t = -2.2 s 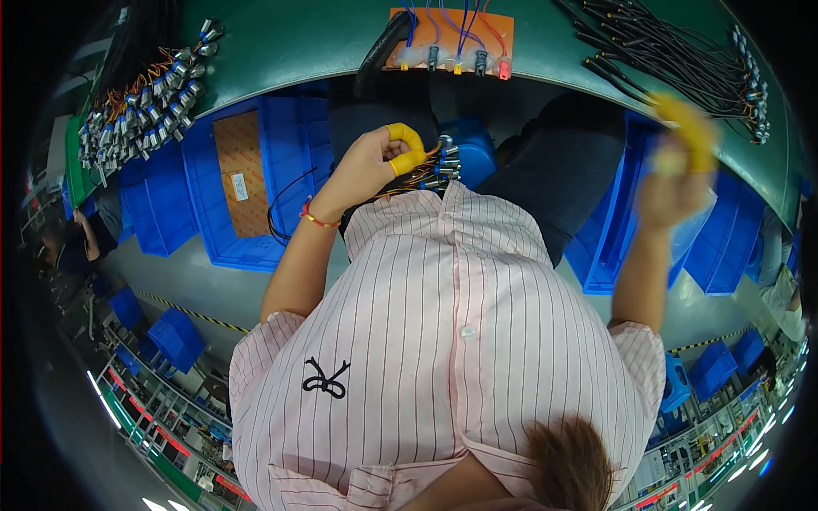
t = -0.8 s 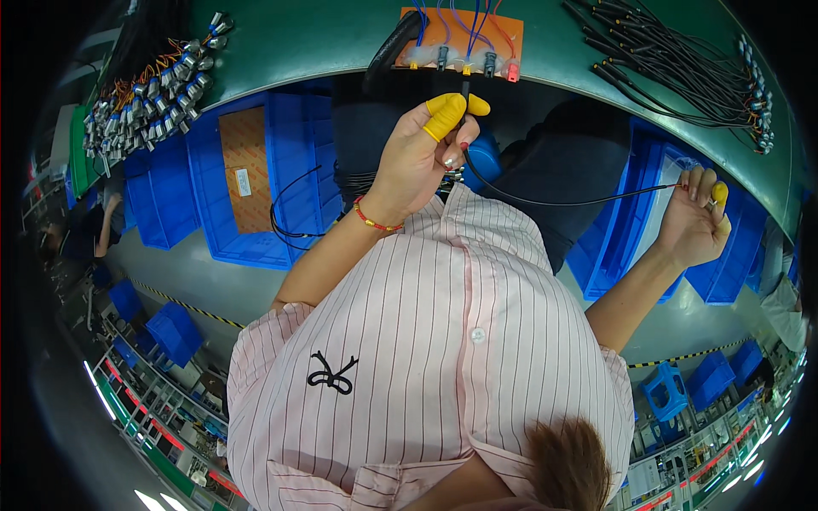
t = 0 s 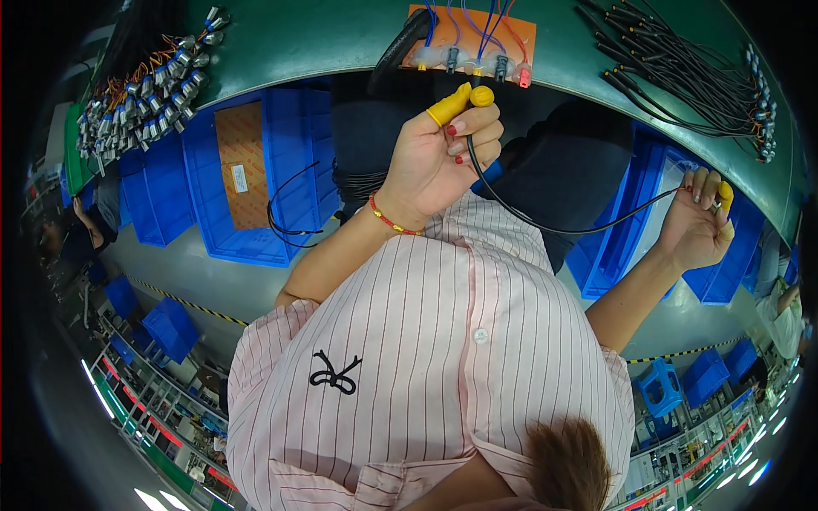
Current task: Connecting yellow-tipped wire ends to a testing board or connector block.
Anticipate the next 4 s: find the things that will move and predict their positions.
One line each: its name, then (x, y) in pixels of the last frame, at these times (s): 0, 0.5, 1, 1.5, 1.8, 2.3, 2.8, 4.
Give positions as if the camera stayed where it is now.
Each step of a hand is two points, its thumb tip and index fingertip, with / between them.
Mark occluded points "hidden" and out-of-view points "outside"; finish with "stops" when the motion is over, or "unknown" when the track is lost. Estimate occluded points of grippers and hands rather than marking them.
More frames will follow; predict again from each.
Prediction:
black cable with metal connector: (556, 231) (560, 212) (582, 225) (698, 122) (665, 111) (663, 112) (666, 110) hidden
left hand: (460, 91)/(472, 105) (460, 76)/(498, 95) (482, 124)/(494, 143) (619, 21)/(627, 9) (570, 80)/(582, 78) (413, 170)/(421, 149) (415, 168)/(418, 157) (384, 184)/(389, 170)
right hand: (725, 222)/(721, 204) (723, 225)/(716, 220) (726, 248)/(724, 243) (792, 263)/(800, 240) (787, 190)/(786, 161) unknown

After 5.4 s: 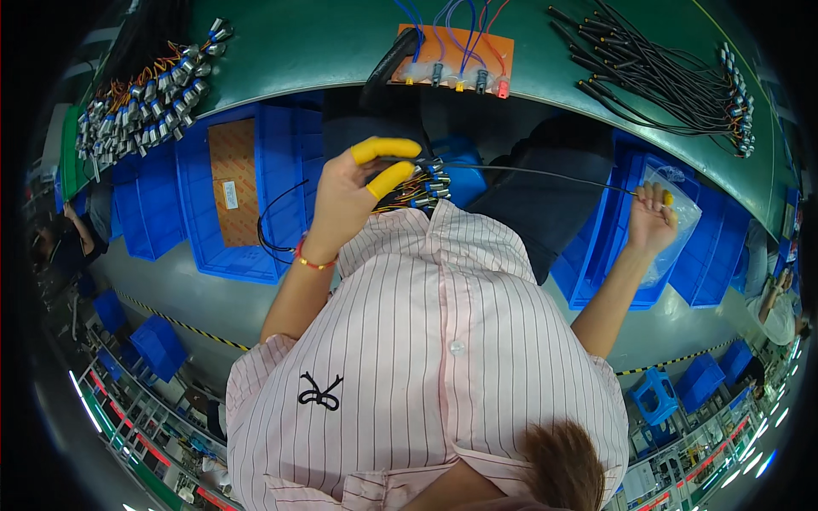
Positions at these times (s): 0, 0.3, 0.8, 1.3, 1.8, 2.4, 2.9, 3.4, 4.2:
black cable with metal connector: (524, 170) (538, 176) (519, 204) (518, 200) (520, 206) (519, 200) (519, 202) (517, 201) (585, 225)
left hand: (402, 164)/(411, 145) (429, 115)/(458, 103) (448, 109)/(476, 112) (447, 109)/(475, 113) (450, 108)/(479, 112) (448, 110)/(476, 112) (446, 107)/(474, 111) (445, 95)/(472, 104) (492, 162)/(503, 179)
right hand: (669, 212)/(667, 207) (681, 219)/(677, 219) (664, 196)/(653, 196) (657, 181)/(639, 165) (656, 180)/(638, 146) (656, 180)/(641, 148) (656, 179)/(640, 149) (659, 186)/(646, 169) (711, 242)/(707, 226)

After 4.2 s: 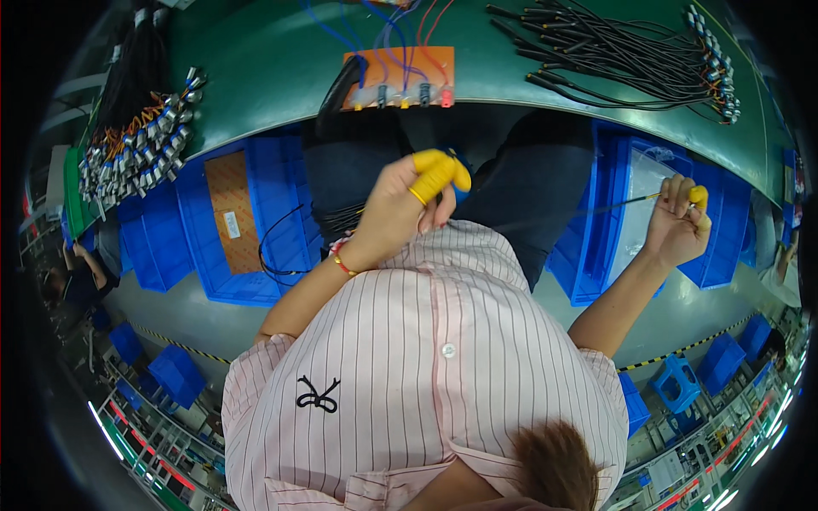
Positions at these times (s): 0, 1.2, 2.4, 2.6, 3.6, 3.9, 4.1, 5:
black cable with metal connector: (556, 218) (625, 110) hidden hidden hidden hidden hidden hidden
black cable with metal connector: hidden hidden (431, 186) (494, 161) (488, 206) (491, 193) (486, 194) (490, 202)
left hand: (449, 170)/(465, 184) (380, 198)/(385, 182) (423, 198)/(440, 189) (370, 187)/(381, 175) (409, 133)/(430, 136) (415, 127)/(427, 125) (415, 125)/(422, 121) (411, 115)/(429, 116)
right hand: (701, 216)/(694, 200) (741, 85)/(738, 72) (603, 135)/(589, 118) (689, 162)/(681, 145) (646, 176)/(639, 174) (645, 176)/(638, 171) (641, 171)/(630, 160) (644, 171)/(639, 169)

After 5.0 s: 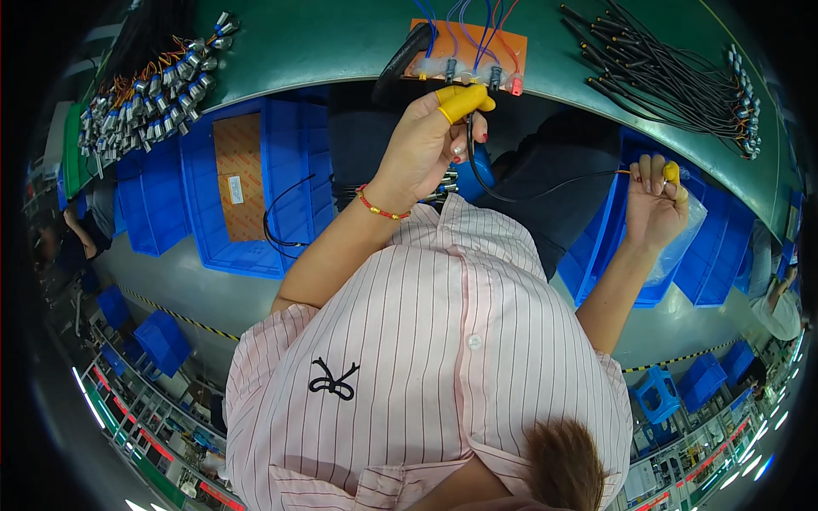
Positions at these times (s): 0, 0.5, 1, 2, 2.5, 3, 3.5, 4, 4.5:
black cable with metal connector: (534, 197) (558, 207) (698, 116) hidden hidden hidden hidden hidden hidden
black cable with metal connector: hidden hidden hidden hidden (370, 188) (425, 188) (572, 156) (557, 179) (532, 195)
left hand: (470, 97)/(488, 101) (475, 114)/(493, 132) (613, 36)/outside (426, 174)/(427, 162) (470, 185)/(475, 179) (523, 182)/(532, 183) (425, 144)/(439, 134) (444, 114)/(484, 114) (456, 112)/(480, 114)
right hand: (675, 190)/(671, 187) (692, 217)/(690, 207) (780, 228)/(784, 204) (722, 90)/(727, 84) (697, 58)/(696, 46) (575, 155)/(542, 133) (731, 230)/(729, 212) (697, 222)/(693, 195) (655, 193)/(645, 162)

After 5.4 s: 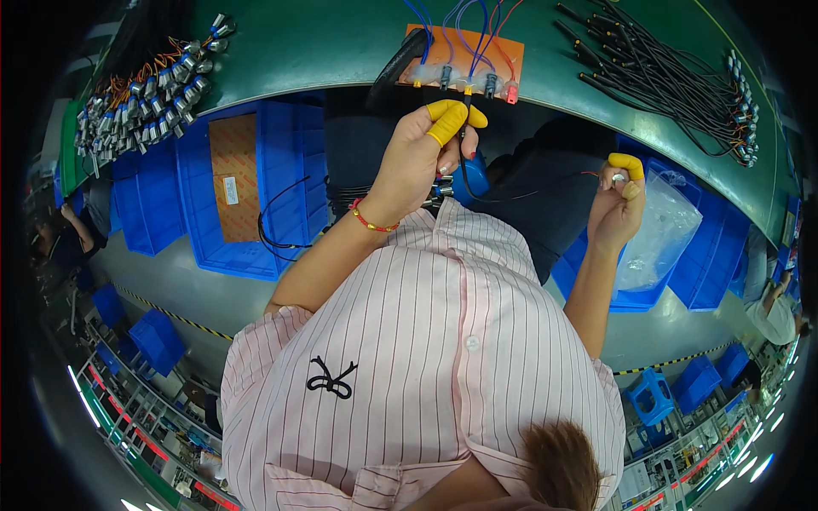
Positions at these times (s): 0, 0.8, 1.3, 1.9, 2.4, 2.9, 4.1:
black cable with metal connector: (511, 199) (516, 233) (524, 222) (653, 167) (645, 104) hidden hidden
left hand: (457, 114)/(479, 123) (452, 102)/(478, 111) (460, 99)/(483, 114) (569, 51)/(586, 46) (444, 183)/(452, 166) (398, 182)/(400, 171) (403, 126)/(436, 105)
right hand: (626, 185)/(614, 161) (638, 176)/(618, 157) (649, 195)/(640, 181) (764, 256)/(774, 225) (759, 152)/(758, 136) (750, 110)/(748, 94) (689, 232)/(686, 227)

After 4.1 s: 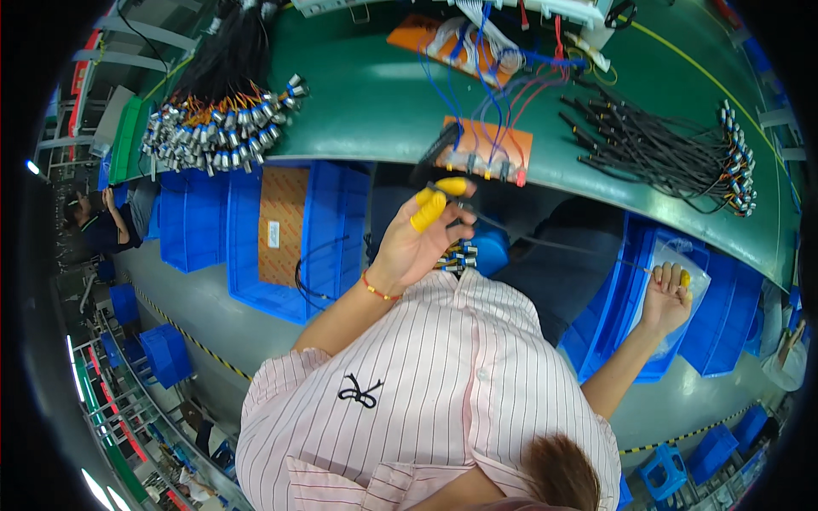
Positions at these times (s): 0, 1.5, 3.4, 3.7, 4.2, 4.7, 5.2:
black cable with metal connector: (543, 243) (534, 275) (649, 176) hidden hidden hidden hidden
black cable with metal connector: hidden hidden hidden (377, 258) (551, 224) (548, 274) (543, 274)
left hand: (434, 200)/(460, 186) (472, 190)/(491, 189) (430, 253)/(433, 244) (463, 257)/(465, 249) (435, 222)/(446, 209) (469, 199)/(494, 198) (476, 202)/(494, 201)
right hand: (685, 287)/(683, 283) (667, 266)/(660, 240) (720, 147)/(723, 132) (490, 273)/(488, 222) (704, 240)/(700, 229) (681, 281)/(678, 284) (672, 265)/(666, 266)

